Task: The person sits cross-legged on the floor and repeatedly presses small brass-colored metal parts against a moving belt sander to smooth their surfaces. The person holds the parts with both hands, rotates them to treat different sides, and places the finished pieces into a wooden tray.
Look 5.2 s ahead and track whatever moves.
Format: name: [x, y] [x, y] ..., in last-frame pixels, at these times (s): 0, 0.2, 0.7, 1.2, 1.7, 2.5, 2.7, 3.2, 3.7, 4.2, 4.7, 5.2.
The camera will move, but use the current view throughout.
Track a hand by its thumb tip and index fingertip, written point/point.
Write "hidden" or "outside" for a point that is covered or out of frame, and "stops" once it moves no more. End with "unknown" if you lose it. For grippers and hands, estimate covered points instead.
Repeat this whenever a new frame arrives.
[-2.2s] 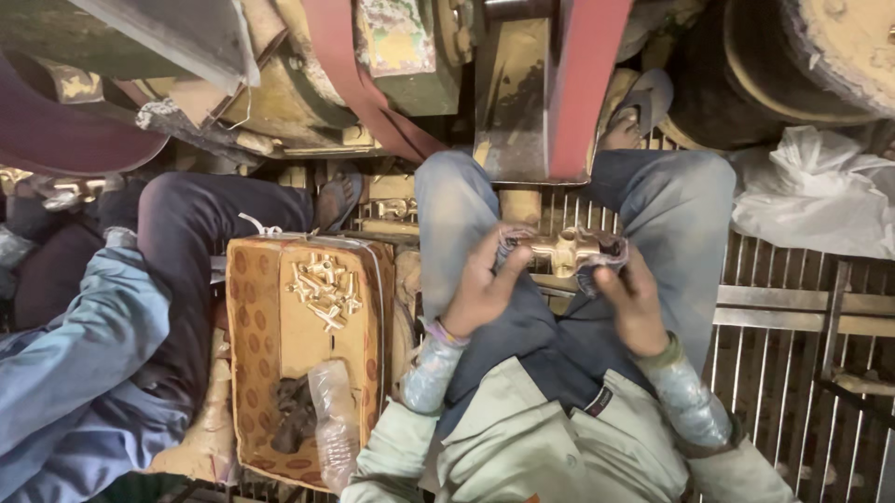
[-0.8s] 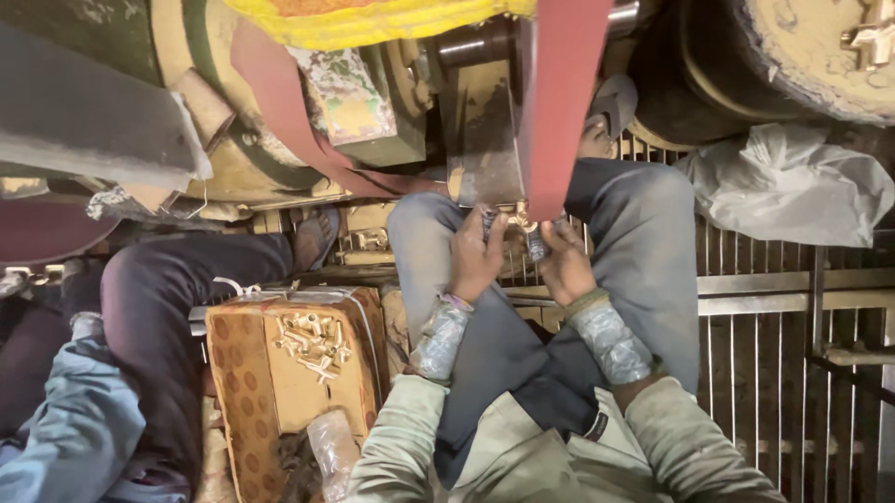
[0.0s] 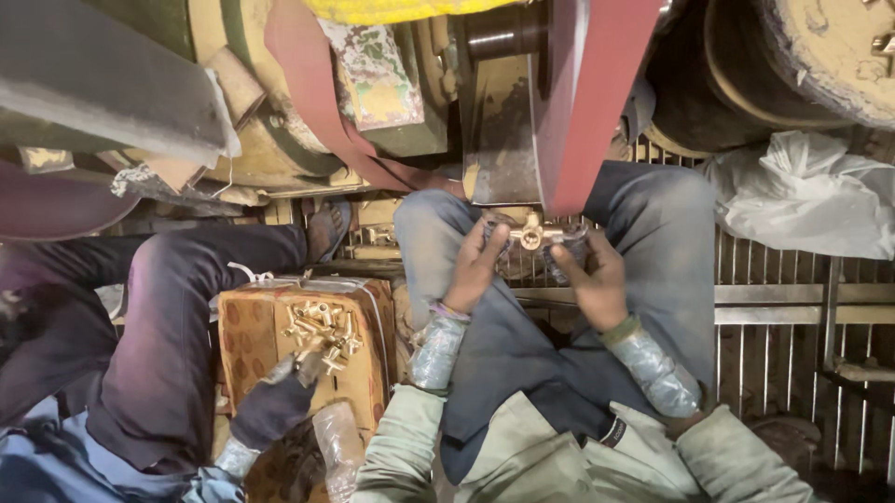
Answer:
brass cross-shaped fitting: [531, 236] [533, 215] [526, 239] [526, 297] [546, 319] [572, 221] [570, 217] [578, 218] [582, 212] [565, 299] [574, 297] [586, 254]
rolled grey cloth grip: [496, 229] [502, 218] [497, 243] [493, 277] [529, 280] [536, 230] [536, 226] [543, 225] [545, 221] [522, 309] [530, 297] [531, 256]
rolled blue-grey cloth grip: [568, 249] [566, 235] [567, 262] [576, 307] [581, 336] [607, 224] [602, 216] [606, 223] [614, 203] [599, 303] [617, 304] [627, 253]
left hand: [504, 226]/[515, 223] [512, 208]/[523, 208] [503, 229]/[513, 232] [499, 273]/[513, 273] [544, 281]/[551, 288] [554, 237]/[553, 225] [554, 231]/[554, 219] [560, 225]/[556, 218] [562, 221]/[555, 212] [509, 287]/[539, 302] [547, 304]/[542, 277] [548, 269]/[548, 241]
right hand: [555, 250]/[560, 233] [560, 229]/[560, 219] [550, 264]/[561, 248] [584, 302]/[563, 293] [584, 328]/[557, 332] [586, 235]/[591, 207] [580, 232]/[584, 211] [596, 203]/[586, 213] [605, 177]/[607, 195] [601, 274]/[570, 281] [632, 311]/[610, 285] [611, 268]/[623, 234]

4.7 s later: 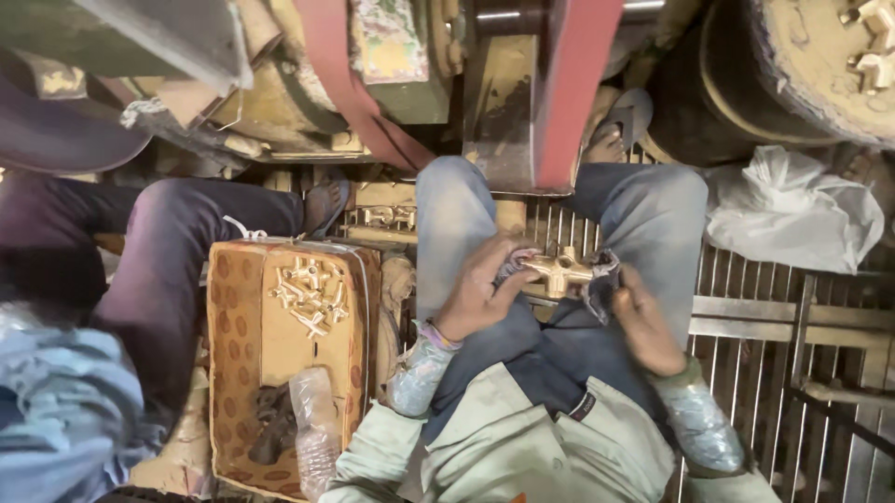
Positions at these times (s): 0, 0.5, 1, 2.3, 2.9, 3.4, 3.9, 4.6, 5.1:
brass cross-shaped fitting: [561, 271] [575, 232] [565, 204] [573, 254] [548, 277] [559, 280] [572, 223] [565, 209] [554, 232]
rolled grey cloth grip: [517, 265] [522, 230] [522, 207] [522, 291] [514, 256] [521, 264] [524, 225] [528, 215] [517, 234]
rolled blue-grey cloth grip: [601, 284] [615, 235] [595, 199] [599, 269] [601, 278] [586, 299] [601, 224] [604, 211] [600, 240]
left hand: [533, 274]/[531, 247] [537, 244]/[540, 217] [538, 211]/[535, 197] [545, 294]/[543, 269] [532, 256]/[535, 247] [536, 272]/[547, 248] [538, 236]/[537, 206] [546, 218]/[542, 202] [528, 232]/[534, 223]
right hand: [616, 289]/[596, 267] [598, 249]/[613, 215] [589, 196]/[584, 189] [589, 281]/[590, 250] [603, 289]/[598, 261] [577, 299]/[592, 266] [602, 227]/[595, 199] [593, 215]/[584, 206] [585, 257]/[591, 230]

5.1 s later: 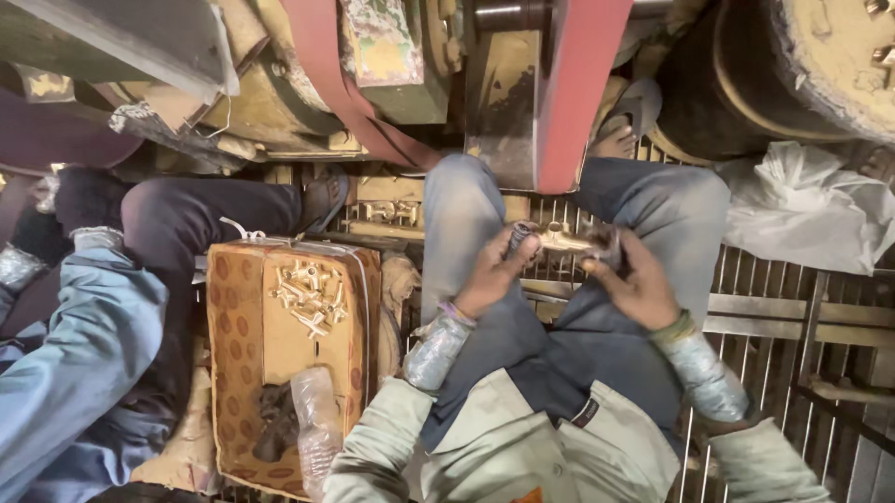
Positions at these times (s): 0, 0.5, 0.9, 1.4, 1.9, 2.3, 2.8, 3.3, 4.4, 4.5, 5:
brass cross-shaped fitting: [559, 240] [574, 236] [537, 254] [553, 273] hidden hidden hidden hidden hidden hidden hidden
rolled grey cloth grip: [522, 242] [523, 240] [503, 259] [512, 268] [593, 344] [545, 390] [525, 409] [374, 411] [485, 453] [483, 449] [480, 444]
rolled blue-grey cloth grip: [606, 249] [620, 248] [549, 301] [538, 322] [642, 282] [735, 290] [716, 293] [632, 301] hidden hidden hidden
left hand: [532, 241]/[539, 231] [535, 244]/[538, 233] [513, 258]/[517, 252] [521, 270]/[527, 254] [594, 326]/[599, 330] [560, 422]/[563, 402] [538, 430]/[548, 418] [385, 401]/[388, 404] [495, 456]/[466, 447] [492, 450]/[464, 440] [483, 442]/[468, 440]
right hand: [591, 266]/[597, 238] [606, 265]/[610, 233] [565, 309]/[553, 275] [551, 326]/[539, 303] [629, 289]/[642, 274] [680, 286]/[740, 275] [678, 294]/[715, 286] [627, 314]/[623, 287] [620, 334]/[617, 316] [615, 333]/[612, 313] [601, 321]/[600, 298]

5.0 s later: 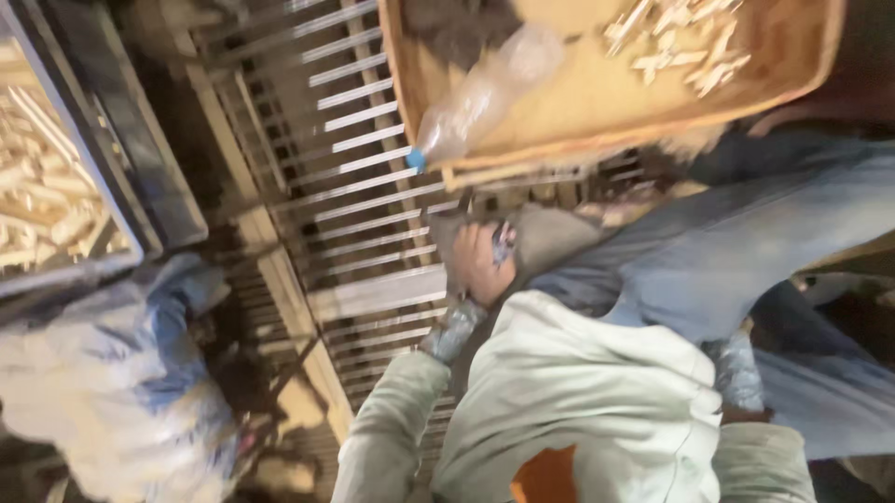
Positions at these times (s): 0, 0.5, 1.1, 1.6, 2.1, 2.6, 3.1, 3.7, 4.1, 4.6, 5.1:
rolled grey cloth grip: [502, 242] [553, 30] outside outside outside outside outside [884, 143] outside outside outside
rolled blue-grey cloth grip: hidden [846, 183] [851, 128] [672, 70] [725, 31] [851, 86] outside outside outside outside outside
left hand: [506, 243]/[497, 229] [588, 54]/[570, 20] outside outside outside outside outside outside outside outside outside
right hand: [683, 255]/[705, 238] [811, 199]/[838, 175] [822, 151]/[871, 96] [636, 123]/[661, 64] [684, 58]/[702, 9] outside outside outside [886, 227]/outside [878, 227]/outside outside

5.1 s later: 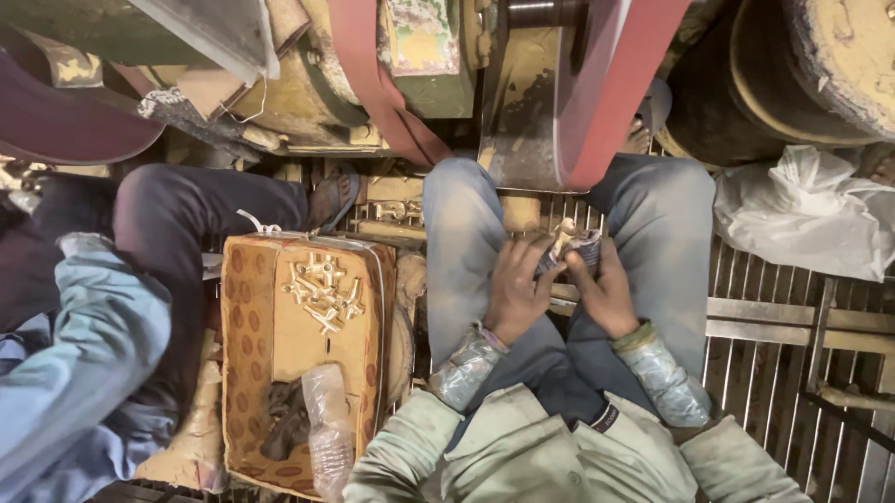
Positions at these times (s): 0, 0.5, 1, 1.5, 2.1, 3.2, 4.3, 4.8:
brass cross-shaped fitting: [565, 240] [556, 293] [546, 258] [576, 219] [562, 190] [552, 202] [522, 179] [548, 185]
rolled grey cloth grip: [541, 257] [537, 260] [509, 247] [539, 223] [538, 203] [512, 201] hidden hidden
rolled blue-grey cloth grip: [583, 251] [591, 291] [593, 275] [610, 220] [598, 187] [585, 217] hidden hidden
left hand: [558, 266]/[550, 236] [544, 255]/[547, 259] [518, 240]/[528, 239] [541, 227]/[548, 214] [532, 188]/[543, 188] [518, 193]/[531, 191] [669, 183]/[668, 163] [585, 176]/[586, 162]
right hand: [572, 257]/[578, 237] [574, 300]/[574, 276] [565, 293]/[583, 253] [600, 229]/[594, 213] [586, 186]/[589, 178] [574, 224]/[580, 209] [509, 227]/[507, 199] [549, 205]/[539, 200]

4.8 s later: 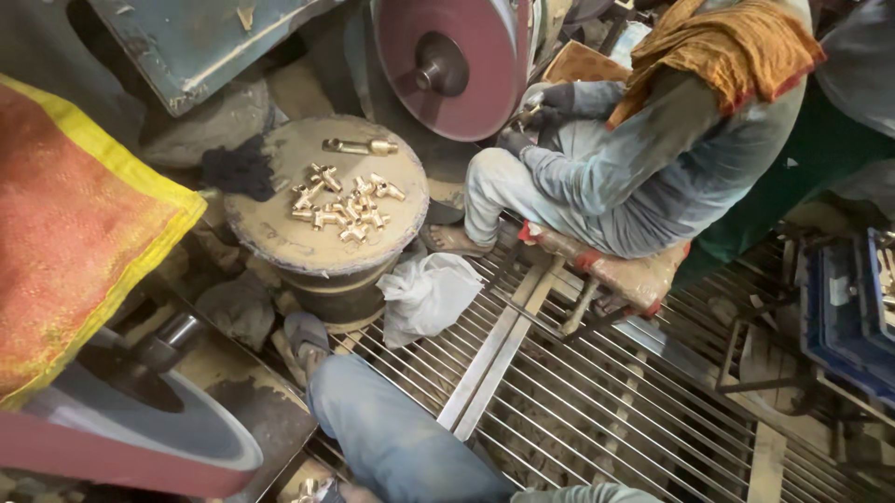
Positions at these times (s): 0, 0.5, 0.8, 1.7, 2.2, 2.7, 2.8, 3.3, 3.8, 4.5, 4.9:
brass cross-shaped fitting: [310, 492] outside outside [327, 475] [323, 462] [319, 462] [327, 471] outside [308, 495] outside [304, 491]
rolled grey cloth grip: hidden hidden hidden outside [317, 490] [329, 482] [335, 490] outside outside outside outside
rolled blue-grey cloth grip: hidden hidden hidden [345, 441] [330, 434] [329, 463] [348, 450] [332, 476] [344, 474] [342, 476] [328, 456]
left hand: [311, 470]/[304, 455] outside/[284, 490] outside outside/[316, 488] [312, 487]/[313, 468] [320, 479]/[322, 455] [321, 496]/[325, 471] outside outside outside outside/[300, 492]
right hand: [337, 486]/[328, 492] outside outside [341, 451]/[333, 451] [323, 451]/[328, 445] [325, 473]/[322, 455] [338, 474]/[331, 457] [323, 487]/[315, 481] [329, 465]/[317, 468] [339, 493]/[327, 480] [322, 467]/[316, 465]

